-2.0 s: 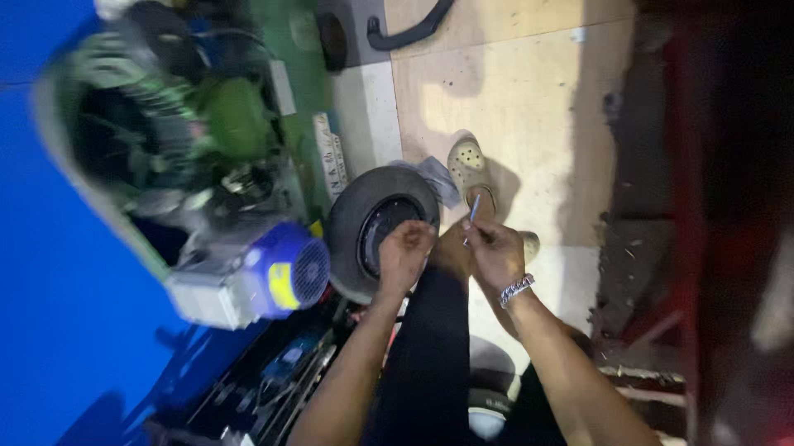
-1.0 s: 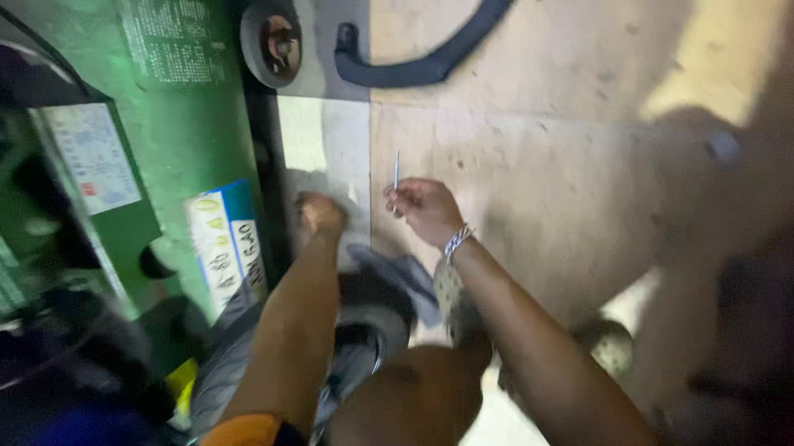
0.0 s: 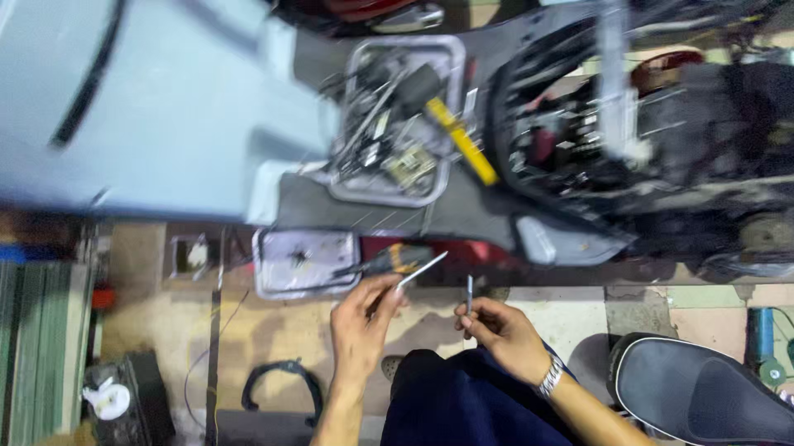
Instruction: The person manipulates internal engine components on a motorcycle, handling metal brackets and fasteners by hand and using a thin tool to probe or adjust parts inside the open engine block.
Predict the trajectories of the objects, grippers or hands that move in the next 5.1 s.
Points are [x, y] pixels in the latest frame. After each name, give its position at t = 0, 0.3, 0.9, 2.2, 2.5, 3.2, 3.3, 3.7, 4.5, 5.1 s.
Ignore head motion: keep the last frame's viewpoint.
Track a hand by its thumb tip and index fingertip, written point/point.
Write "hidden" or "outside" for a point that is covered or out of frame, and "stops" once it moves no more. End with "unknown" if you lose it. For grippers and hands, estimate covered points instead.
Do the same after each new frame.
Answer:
long silver bolt: [469, 302] [518, 300] [520, 283] [514, 286] [513, 286] [495, 242] [465, 213] [513, 205] [520, 211] [517, 213]
long silver bolt: [422, 270] [527, 201] [531, 211] [550, 223] hidden hidden hidden hidden hidden hidden
left hand: [396, 294]/[395, 280] [490, 207]/[493, 200] [497, 199]/[506, 199] [543, 227]/[544, 221] [540, 237]/[551, 219] [470, 246]/[466, 234] [461, 219]/[457, 210] [488, 212]/[490, 202] [506, 202]/[495, 206] [501, 204]/[488, 209]
right hand: [466, 326]/[458, 317] [510, 319]/[504, 309] [511, 296]/[506, 286] [505, 300]/[501, 290] [504, 300]/[500, 289] [475, 245]/[472, 244] [475, 243]/[483, 234] [471, 261]/[497, 242] [487, 257]/[507, 243] [493, 259]/[510, 248]

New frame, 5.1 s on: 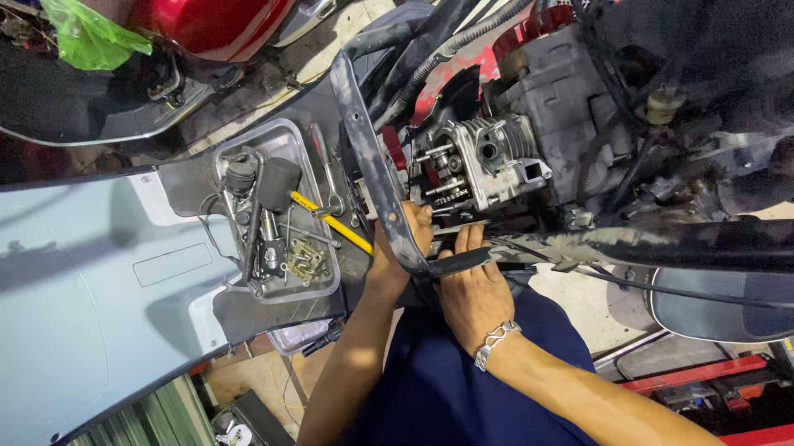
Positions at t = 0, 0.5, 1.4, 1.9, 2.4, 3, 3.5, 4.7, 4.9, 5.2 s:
black and chrome socket with adapter: [269, 227] [269, 227] [269, 227] [269, 227] [269, 227] [269, 227] [269, 227] [269, 227] [269, 227] [307, 224]
left hand: [429, 207]/[421, 218] [430, 215]/[429, 226] [443, 219]/[445, 212] [445, 253]/[440, 238] [455, 184]/[432, 170] [473, 178]/[460, 163] [371, 269]/[363, 256] [317, 374]/[320, 310] [269, 267]/[268, 264] [306, 227]/[298, 225]
right hand: [444, 273]/[456, 252] [451, 275]/[461, 253] [451, 274]/[461, 245] [455, 278]/[464, 243] [451, 269]/[455, 239] [453, 265]/[457, 242] [439, 286]/[448, 230] [281, 293]/[280, 227] [291, 303]/[288, 266] [331, 323]/[328, 307]

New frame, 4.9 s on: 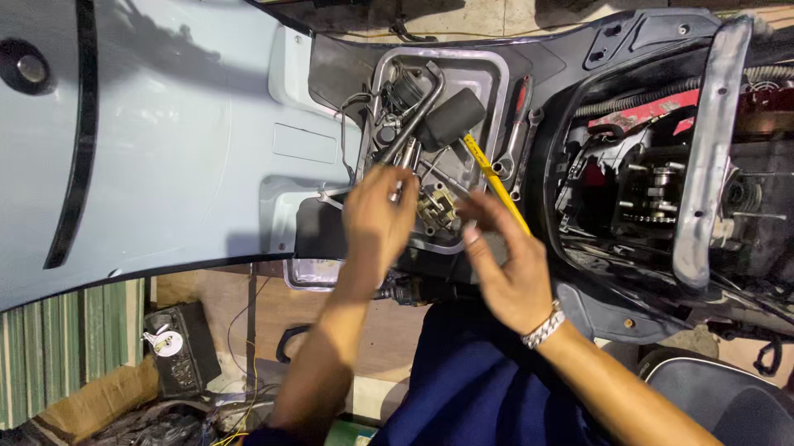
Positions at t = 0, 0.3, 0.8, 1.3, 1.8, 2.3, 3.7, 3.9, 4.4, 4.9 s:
black and chrome socket with adapter: [408, 154] [456, 171] [545, 203] [650, 241] [665, 247] [673, 249] [637, 242] [696, 249] [642, 243] [670, 245]
left hand: [413, 182]/[407, 178] [421, 164]/[412, 157] [504, 172]/[495, 159] [640, 251]/[642, 228] [650, 245]/[636, 228] [655, 255]/[643, 236] [616, 235]/[598, 247] [677, 260]/[662, 240] [625, 238]/[602, 254] [652, 253]/[640, 236]
right hand: [467, 230]/[474, 192] [475, 272]/[473, 254] [648, 347]/[639, 336] [733, 318]/[682, 254] [741, 287]/[658, 256] [620, 249]/[598, 254] [630, 252]/[611, 256] [634, 253]/[614, 256] [623, 253]/[605, 256] [623, 252]/[604, 253]

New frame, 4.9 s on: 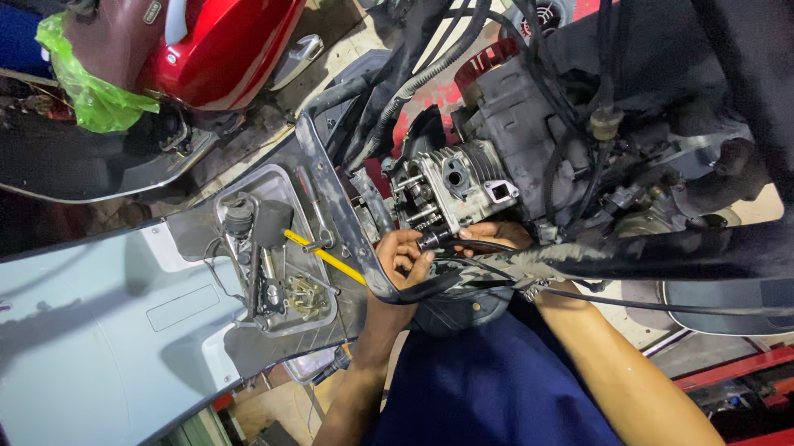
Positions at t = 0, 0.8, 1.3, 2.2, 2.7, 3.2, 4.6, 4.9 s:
left hand: [430, 253]/[421, 242] [435, 255]/[423, 242] [423, 244]/[428, 259] [429, 249]/[421, 235] [421, 238]/[423, 247] [432, 244]/[426, 243] [430, 241]/[427, 242] [422, 235]/[427, 261]

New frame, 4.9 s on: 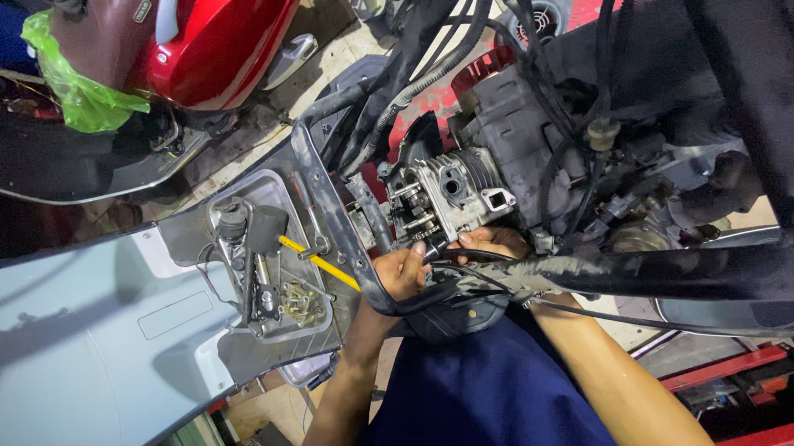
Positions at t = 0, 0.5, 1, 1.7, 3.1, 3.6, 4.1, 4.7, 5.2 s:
black and chrome socket with adapter: [433, 254] [435, 252] [433, 246] [411, 252] [424, 253] [422, 250] [423, 253] [423, 246] [408, 244]
left hand: [417, 246]/[423, 271] [434, 266]/[429, 247] [428, 258]/[420, 247] [401, 266]/[390, 253] [411, 252]/[408, 253] [416, 255]/[403, 257] [412, 260]/[402, 238] [408, 253]/[406, 246] [406, 253]/[396, 255]
right hand: [465, 239]/[456, 252] [465, 241]/[456, 254] [464, 241]/[455, 257] [464, 271]/[450, 266] [457, 252]/[443, 264] [452, 252]/[438, 261] [455, 254]/[442, 261] [461, 255]/[447, 267] [463, 267]/[457, 277]

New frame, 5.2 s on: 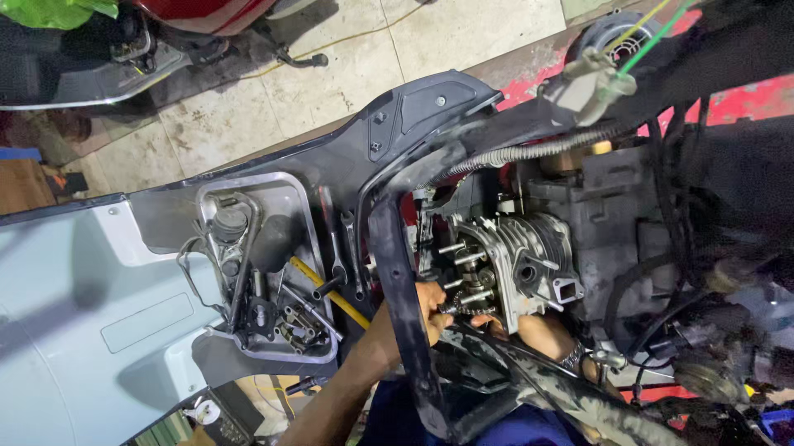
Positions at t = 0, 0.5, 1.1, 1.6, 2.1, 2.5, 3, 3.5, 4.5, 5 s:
left hand: [447, 322]/[434, 317] [459, 323]/[445, 300] [449, 322]/[440, 312] [444, 321]/[434, 322] [437, 326]/[431, 322] [448, 326]/[438, 311] [450, 329]/[440, 310] [444, 330]/[434, 310] [451, 318]/[434, 321] [446, 318]/[441, 301]
right hand: [492, 334]/[478, 338] [496, 340]/[481, 338] [499, 341]/[482, 335] [496, 341]/[477, 330] [485, 312]/[470, 318] [485, 305]/[472, 316] [490, 306]/[475, 315] [491, 307]/[475, 316] [494, 317]/[476, 323] [492, 319]/[473, 323]

